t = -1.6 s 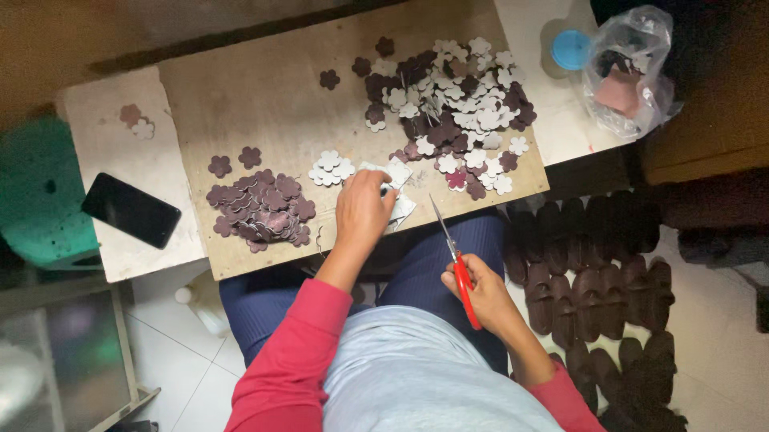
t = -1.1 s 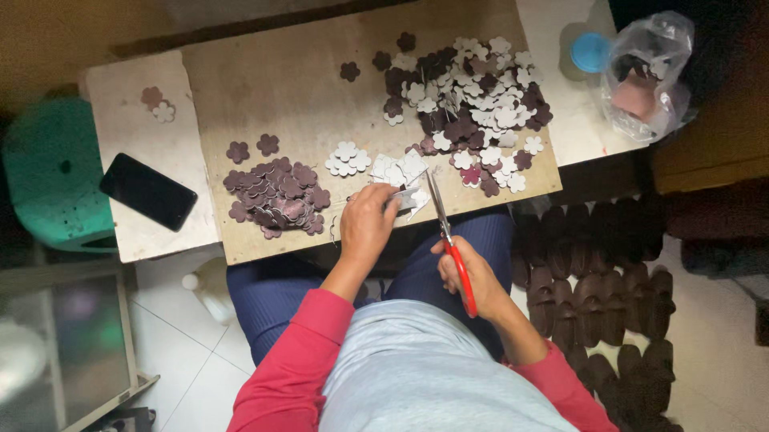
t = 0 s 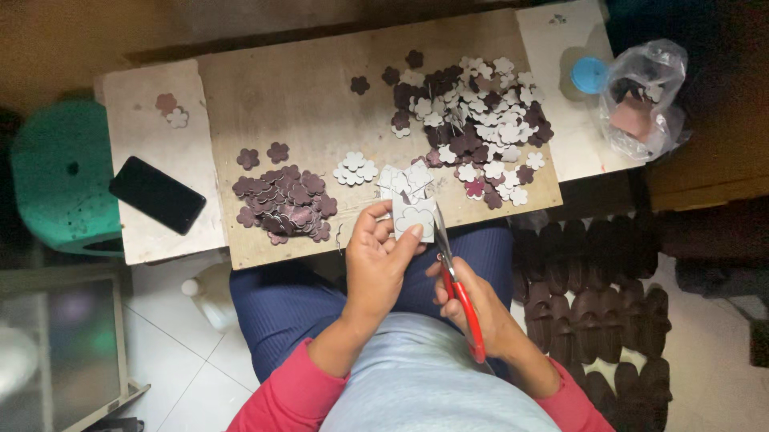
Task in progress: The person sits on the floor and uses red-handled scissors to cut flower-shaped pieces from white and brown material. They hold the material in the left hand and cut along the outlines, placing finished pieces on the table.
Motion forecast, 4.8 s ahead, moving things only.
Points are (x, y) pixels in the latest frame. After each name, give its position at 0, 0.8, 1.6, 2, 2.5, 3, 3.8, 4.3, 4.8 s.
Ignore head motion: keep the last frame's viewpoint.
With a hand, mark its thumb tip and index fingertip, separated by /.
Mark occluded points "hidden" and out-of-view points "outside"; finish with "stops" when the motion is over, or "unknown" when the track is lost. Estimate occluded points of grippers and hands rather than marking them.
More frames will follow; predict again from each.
white piece with flower outline: (415, 221) (429, 238) (419, 240) (424, 241) (418, 240) stops
left hand: (415, 229)/(401, 204) (429, 247)/(418, 221) (423, 249)/(414, 227) (428, 250)/(421, 227) (419, 248)/(414, 222) (414, 244)/(409, 219) (413, 245)/(399, 213) (407, 244)/(390, 208) (410, 244)/(400, 222)
right hand: (448, 303)/(432, 274) (463, 310)/(437, 284) (454, 318)/(434, 287) (464, 313)/(431, 280) (455, 316)/(443, 298) (451, 315)/(443, 299) (445, 318)/(443, 297) (443, 318)/(452, 307) (451, 316)/(433, 293)

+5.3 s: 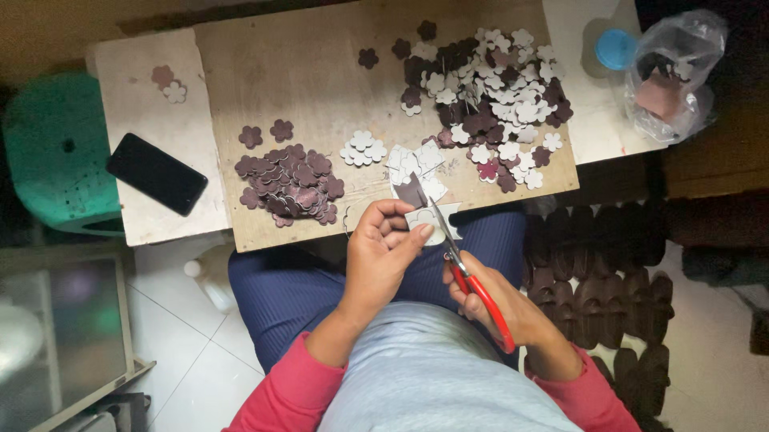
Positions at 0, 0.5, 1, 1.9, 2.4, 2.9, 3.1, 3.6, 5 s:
white piece with flower outline: (428, 223) (444, 228) (445, 230) (445, 234) (445, 233) (438, 235) (434, 234) (425, 230) (423, 221)
left hand: (425, 230)/(412, 208) (445, 241)/(437, 232) (446, 244)/(437, 235) (445, 241)/(437, 224) (444, 240)/(436, 218) (437, 237)/(427, 213) (435, 235)/(423, 212) (424, 228)/(414, 207) (431, 231)/(416, 198)
right hand: (468, 303)/(448, 281) (473, 304)/(438, 248) (468, 301)/(443, 251) (466, 302)/(446, 245) (478, 303)/(443, 249) (468, 300)/(454, 280) (471, 303)/(457, 283) (467, 300)/(467, 294) (460, 299)/(459, 281)

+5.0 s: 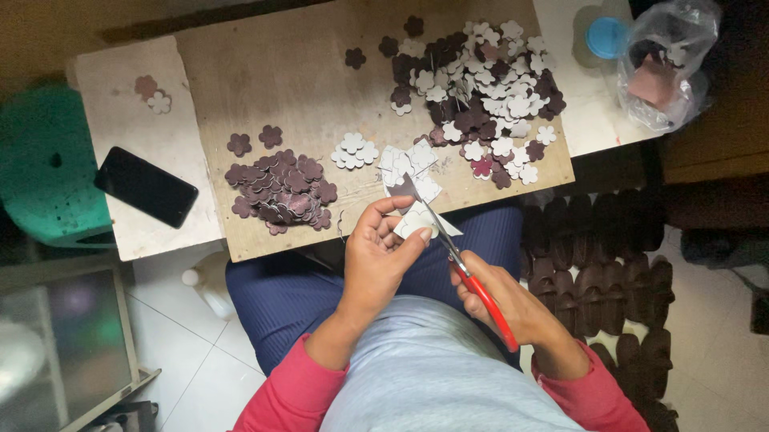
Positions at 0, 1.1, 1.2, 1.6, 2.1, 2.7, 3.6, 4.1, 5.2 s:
white piece with flower outline: (418, 223) (417, 222) (418, 222) (434, 229) (445, 231) (444, 228) (439, 238) (433, 236) (428, 231)
left hand: (426, 232)/(410, 200) (415, 228)/(402, 200) (420, 228)/(409, 206) (432, 239)/(418, 221) (446, 244)/(439, 244) (441, 233)/(435, 215) (441, 243)/(435, 220) (432, 240)/(425, 217) (440, 236)/(425, 207)
right hand: (458, 301)/(457, 281) (462, 304)/(464, 294) (469, 307)/(453, 290) (477, 302)/(445, 278) (469, 306)/(438, 250) (468, 300)/(443, 270) (475, 308)/(445, 259) (473, 306)/(454, 282) (465, 299)/(449, 270)

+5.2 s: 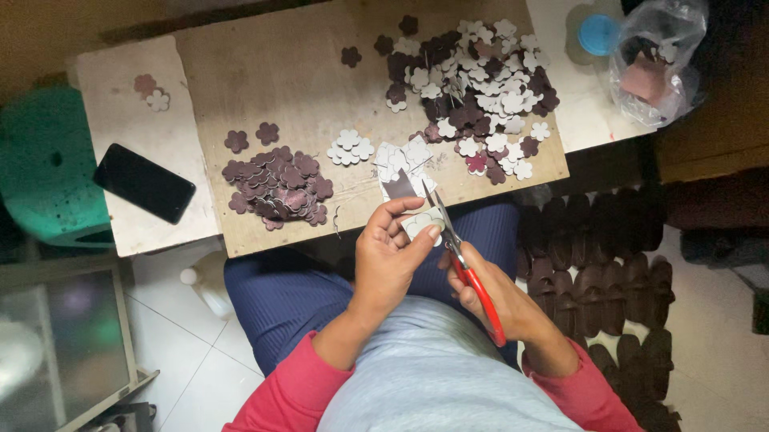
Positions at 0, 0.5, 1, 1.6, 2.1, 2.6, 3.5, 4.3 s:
left hand: (434, 230)/(420, 202) (425, 229)/(410, 199) (414, 226)/(399, 194) (409, 222)/(390, 191) (402, 218)/(384, 188) (411, 222)/(395, 193) (437, 236)/(430, 217) (439, 238)/(429, 220)
right hand: (459, 291)/(444, 265) (456, 293)/(452, 277) (454, 295)/(457, 284) (455, 299)/(463, 293) (461, 303)/(467, 299) (468, 299)/(442, 280) (461, 300)/(435, 237) (450, 290)/(446, 262)

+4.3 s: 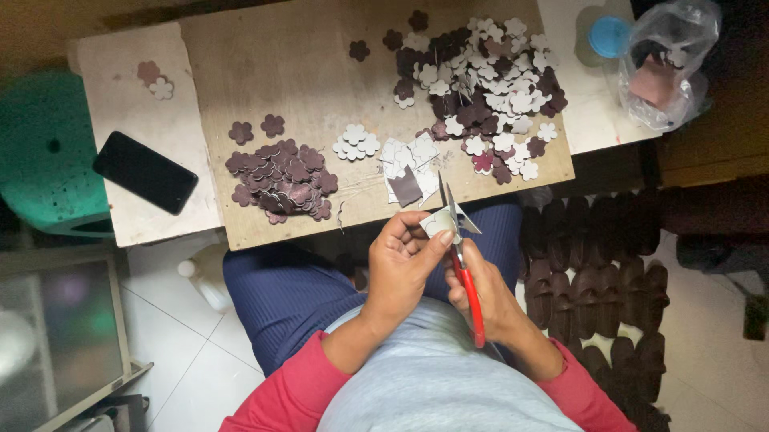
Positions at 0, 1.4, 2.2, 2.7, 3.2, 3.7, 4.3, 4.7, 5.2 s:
white piece with flower outline: (441, 224) (435, 229) (422, 224) (419, 221) (422, 226) (422, 223) (418, 220) stops
left hand: (444, 237)/(434, 218) (434, 233)/(427, 211) (421, 225)/(413, 203) (427, 225)/(417, 201) (433, 230)/(424, 206) (431, 230)/(419, 202) (420, 227)/(407, 198) (414, 225)/(399, 195) (412, 223)/(396, 195)
right hand: (455, 289)/(449, 261) (468, 296)/(452, 273) (469, 297)/(458, 285) (456, 295)/(451, 280) (457, 295)/(450, 273) (459, 299)/(454, 276) (460, 299)/(462, 288) (458, 301)/(469, 294) (461, 303)/(460, 293)

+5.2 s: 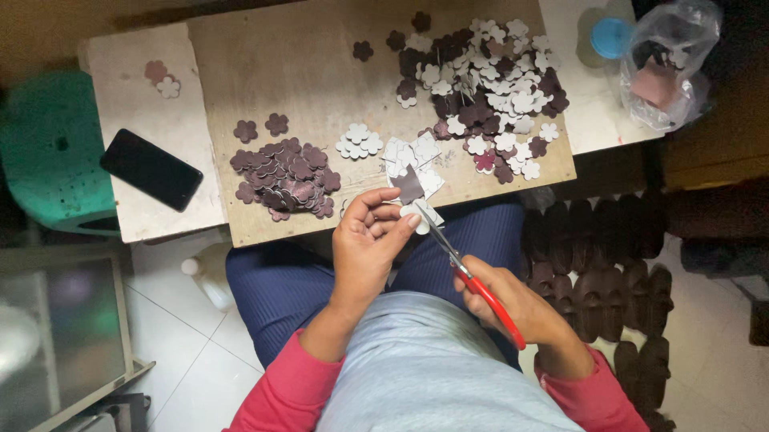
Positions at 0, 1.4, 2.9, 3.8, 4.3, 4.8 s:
red-handled scissors: (464, 268) (454, 256) stops
white piece with flower outline: (418, 216) (438, 225) (431, 229) (414, 223) (420, 228) (415, 224)
left hand: (413, 220)/(398, 192) (438, 233)/(432, 226) (430, 232)/(424, 214) (414, 220)/(407, 203) (429, 230)/(418, 204) (423, 229)/(410, 202)
right hand: (462, 300)/(461, 291) (456, 290)/(433, 231) (457, 289)/(434, 246) (452, 291)/(445, 276) (452, 289)/(440, 264) (455, 292)/(446, 277)

